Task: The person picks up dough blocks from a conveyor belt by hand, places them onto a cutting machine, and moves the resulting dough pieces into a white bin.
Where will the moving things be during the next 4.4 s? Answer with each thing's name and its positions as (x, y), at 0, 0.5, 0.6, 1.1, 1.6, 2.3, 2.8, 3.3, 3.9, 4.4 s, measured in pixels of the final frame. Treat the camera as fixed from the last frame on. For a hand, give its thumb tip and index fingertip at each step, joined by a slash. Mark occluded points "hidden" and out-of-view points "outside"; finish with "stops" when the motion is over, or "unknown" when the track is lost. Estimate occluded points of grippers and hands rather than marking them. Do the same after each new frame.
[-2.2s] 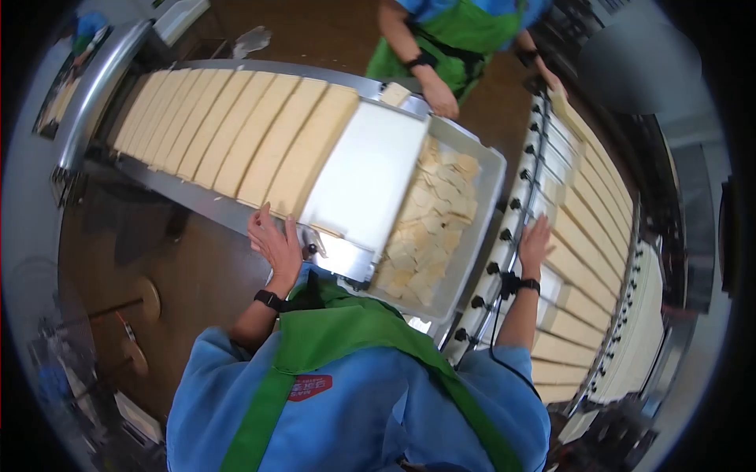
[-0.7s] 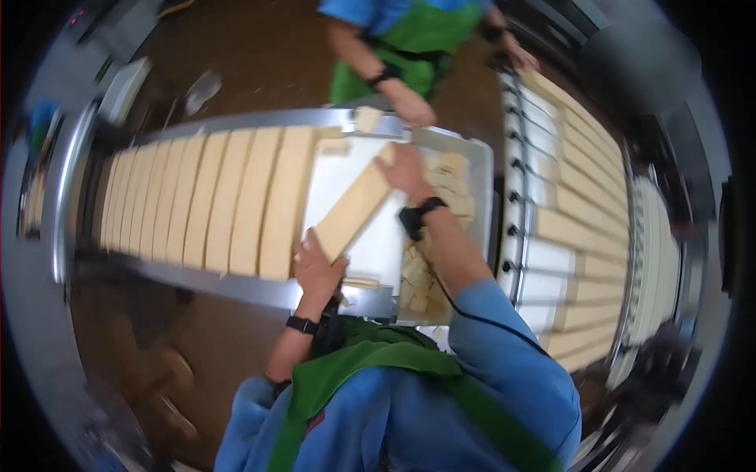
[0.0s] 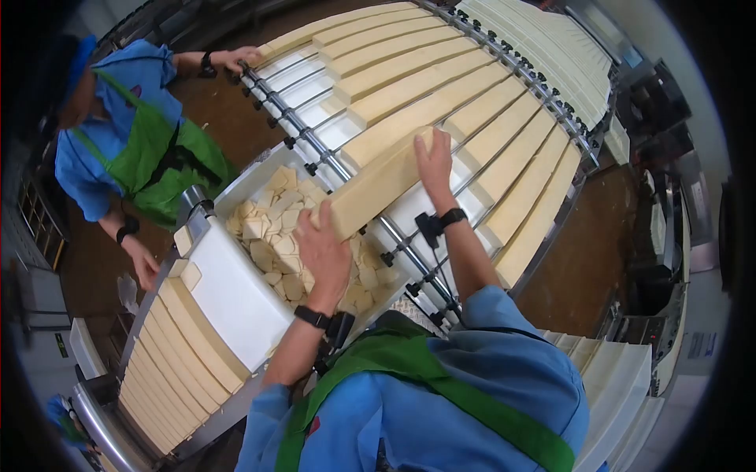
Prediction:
long dough block: (380, 183) (406, 162) (407, 158) (413, 156) stops
long dough block: (189, 349) (189, 349) (189, 349) (189, 349) (195, 343) (200, 333) (224, 313) (309, 269) (427, 197) (434, 185)
left hand: (344, 240)/(325, 202) (371, 181)/(349, 167) (367, 185)/(351, 169) (331, 223)/(318, 205) (234, 380)/(219, 393) (235, 368)/(211, 379) (244, 354)/(211, 353) (284, 317)/(254, 302) (396, 218)/(380, 194) (378, 231)/(376, 203)
right hand: (414, 138)/(430, 126) (424, 146)/(441, 129) (399, 162)/(410, 139) (373, 194)/(371, 164) (201, 322)/(186, 315) (173, 309)/(167, 291) (212, 275)/(218, 253) (350, 229)/(364, 209) (448, 169)/(467, 158) (395, 223)/(399, 191)

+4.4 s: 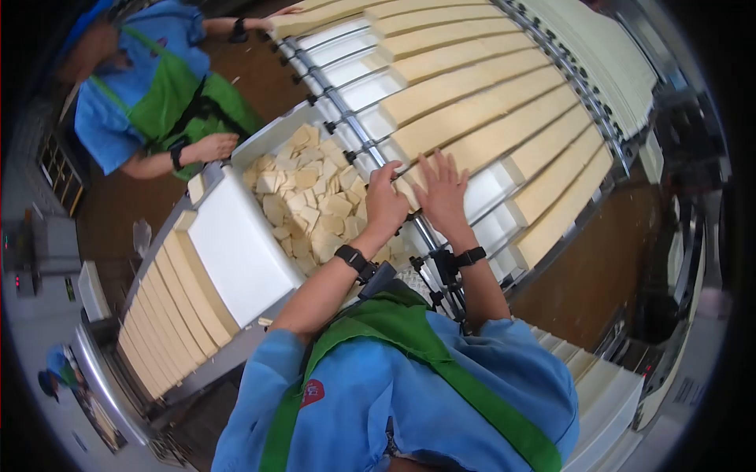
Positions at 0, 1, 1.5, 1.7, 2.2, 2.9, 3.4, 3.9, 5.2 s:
long dough block: (198, 288) (201, 286) (205, 277) (214, 270) (231, 260) (459, 213) (464, 208) (470, 198) (471, 207)
long dough block: (184, 302) (184, 302) (184, 302) (184, 302) (184, 302) (184, 302) (184, 302) (184, 302) (208, 281)
left hand: (396, 192)/(397, 163) (234, 321)/(210, 329) (240, 313)/(212, 320) (242, 311)/(214, 313) (250, 301)/(220, 297) (426, 264)/(424, 222) (425, 231)/(433, 201) (377, 240)/(392, 208) (239, 321)/(215, 329)
right hand: (414, 187)/(422, 156) (179, 248)/(174, 232) (186, 244)/(183, 224) (202, 231)/(200, 211) (231, 222)/(234, 195) (497, 169)/(512, 162) (458, 210)/(473, 187) (434, 238)/(426, 223) (189, 247)/(178, 233)

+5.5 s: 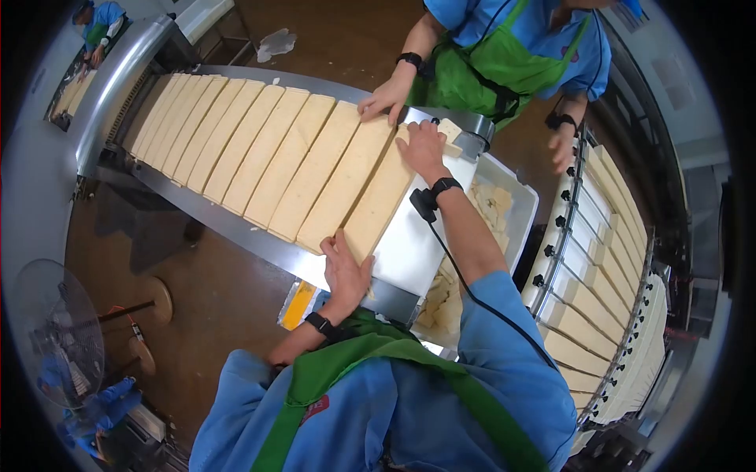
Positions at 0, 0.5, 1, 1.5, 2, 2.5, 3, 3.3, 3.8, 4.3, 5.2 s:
long dough block: (380, 196) (412, 213) (482, 273) (505, 395) (513, 401) (527, 404) (530, 405) (530, 403) (533, 406) (535, 404) (523, 403)
long dough block: (287, 160) (287, 160) (287, 160) (287, 160) (287, 160) (287, 160) (287, 160) (287, 160) (287, 160) (287, 160) (325, 169)
small dough slice: hidden hidden hidden hidden hidden (497, 400) (464, 298) hidden hidden hidden hidden
left hand: (370, 259)/(339, 230) (387, 259)/(365, 224) (438, 289)/(452, 259) (485, 414)/(509, 392) (508, 400)/(525, 387) (502, 387)/(522, 390) (453, 301)/(464, 288) (429, 313)/(436, 310) (437, 315)/(438, 313) (437, 314)/(438, 313) (321, 264)/(296, 245)
right hand: (399, 143)/(410, 129) (446, 171)/(465, 160) (531, 282)/(551, 285) (538, 397)/(542, 398) (517, 398)/(532, 397) (496, 404)/(513, 394) (493, 402)/(508, 394) (495, 404)/(499, 393) (496, 404)/(501, 394) (500, 400)/(503, 391) (492, 358)/(508, 338)

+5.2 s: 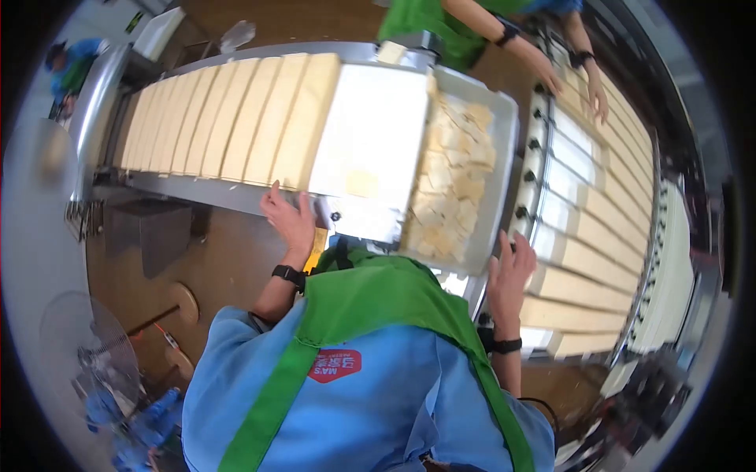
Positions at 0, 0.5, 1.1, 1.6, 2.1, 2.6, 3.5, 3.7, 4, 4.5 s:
long dough block: (305, 122) (296, 116) (349, 124) (397, 152) (536, 348) (530, 355) (537, 355) (538, 356) (534, 352) (534, 350)
left hand: (301, 194)/(275, 183) (308, 177)/(275, 164) (334, 176)/(306, 144) (345, 184)/(335, 148) (483, 343)/(519, 320) (502, 349)/(519, 322) (458, 237)/(467, 218) (430, 238)/(439, 220) (405, 264)/(417, 259) (401, 257)/(417, 242)
right hand: (490, 260)/(502, 235) (322, 74)/(328, 59) (386, 83)/(406, 72) (432, 131)/(459, 128) (568, 357)/(571, 358) (549, 346)/(560, 351) (490, 353)/(499, 346) (493, 353)/(499, 345) stops

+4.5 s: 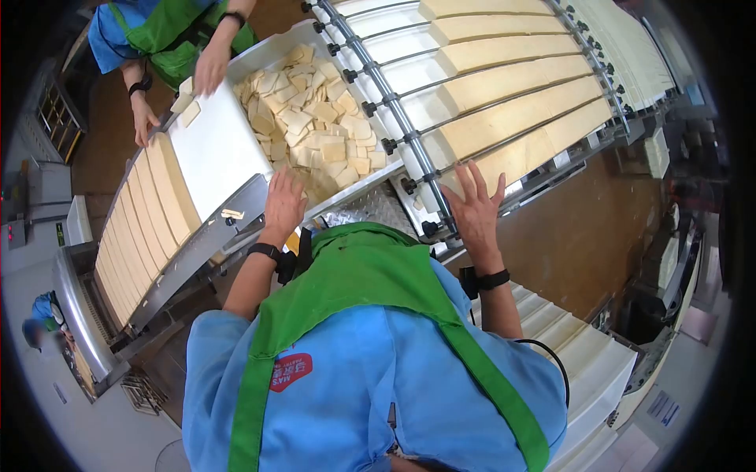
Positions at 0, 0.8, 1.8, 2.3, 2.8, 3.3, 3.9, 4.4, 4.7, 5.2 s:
long dough block: (500, 166) (512, 146) hidden hidden (508, 158) stops
long dough block: (154, 214) (154, 214) (185, 189) (213, 161) (224, 166) (350, 28) (380, 20) (384, 16) (384, 16) (392, 14)
small dough slice: hidden hidden hidden hidden hidden hidden hidden (321, 14) (280, 42) hidden
left hand: (305, 201)/(303, 178) (259, 214)/(252, 199) (179, 229)/(159, 240) (189, 216)/(165, 211) (195, 206)/(171, 195) (288, 55)/(275, 19) (317, 17)/outside (308, 30)/outside (276, 61)/(269, 30) (260, 169)/(264, 152)
right hand: (452, 199)/(444, 187) (435, 191)/(443, 151) (147, 161)/(147, 147) (188, 125)/(197, 104) (209, 125)/(224, 100) outside (338, 17)/(356, 5) (322, 30)/(336, 0) (321, 31)/(321, 2) (319, 31)/(325, 3)

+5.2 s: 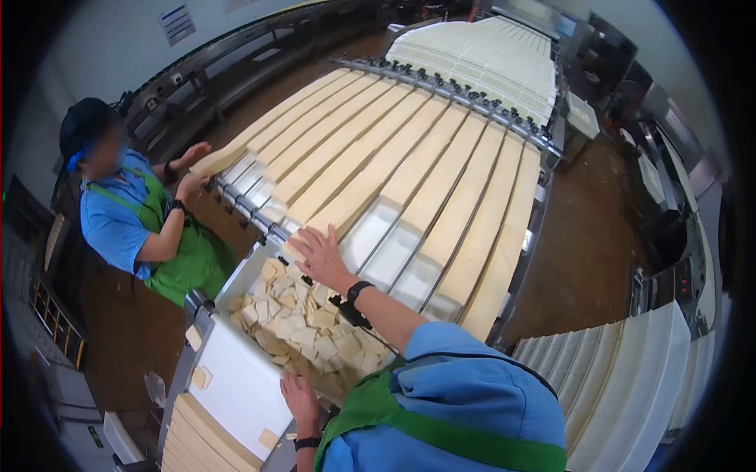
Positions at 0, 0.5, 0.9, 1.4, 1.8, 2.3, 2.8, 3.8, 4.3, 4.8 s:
left hand: (309, 386)/(306, 373) (337, 395)/(328, 382) (336, 397)/(332, 394) (337, 396)/(332, 403) stops
right hand: (298, 263)/(290, 238) (298, 260)/(283, 245) (303, 260)/(280, 248) (303, 262)/(290, 257) (302, 261)/(291, 256) stops

